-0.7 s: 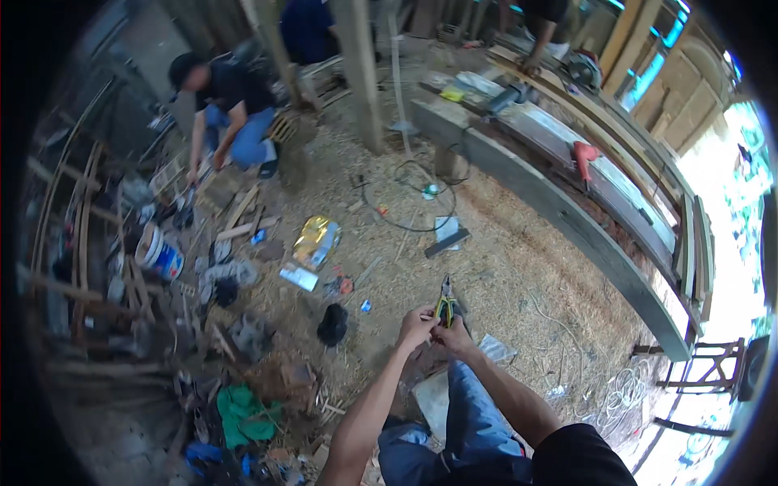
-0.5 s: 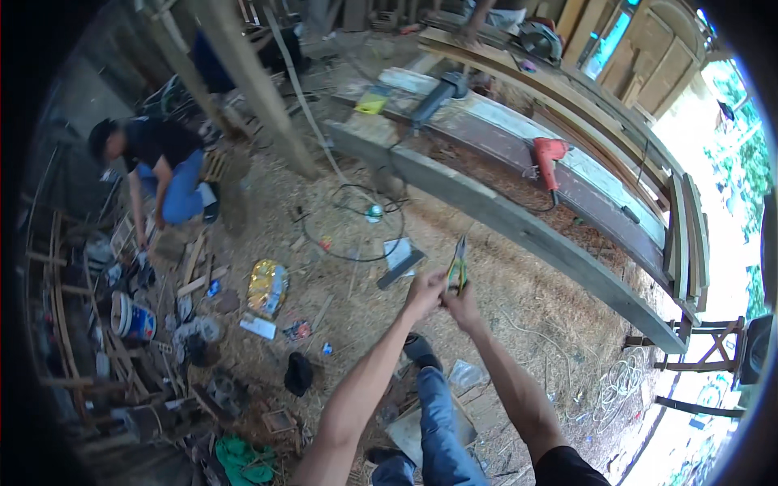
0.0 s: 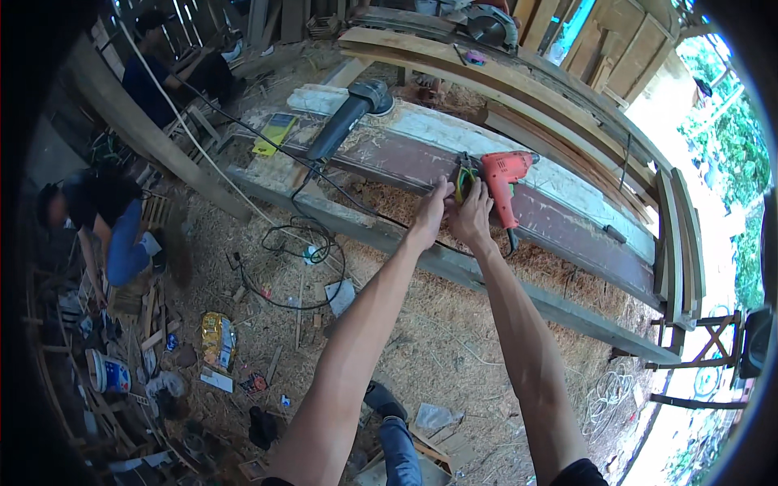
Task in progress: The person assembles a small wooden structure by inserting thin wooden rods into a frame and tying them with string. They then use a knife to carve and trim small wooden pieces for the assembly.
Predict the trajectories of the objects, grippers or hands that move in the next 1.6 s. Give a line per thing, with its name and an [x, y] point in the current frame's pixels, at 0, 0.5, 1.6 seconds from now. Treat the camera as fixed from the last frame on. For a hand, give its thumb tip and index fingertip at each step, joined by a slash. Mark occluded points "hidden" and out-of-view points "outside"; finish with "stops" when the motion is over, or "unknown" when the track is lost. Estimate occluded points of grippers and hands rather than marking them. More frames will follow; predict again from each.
left hand: [441, 176]/[452, 184] [335, 397]/[340, 390] outside
right hand: [452, 207]/[481, 176] [400, 382]/[398, 363] outside

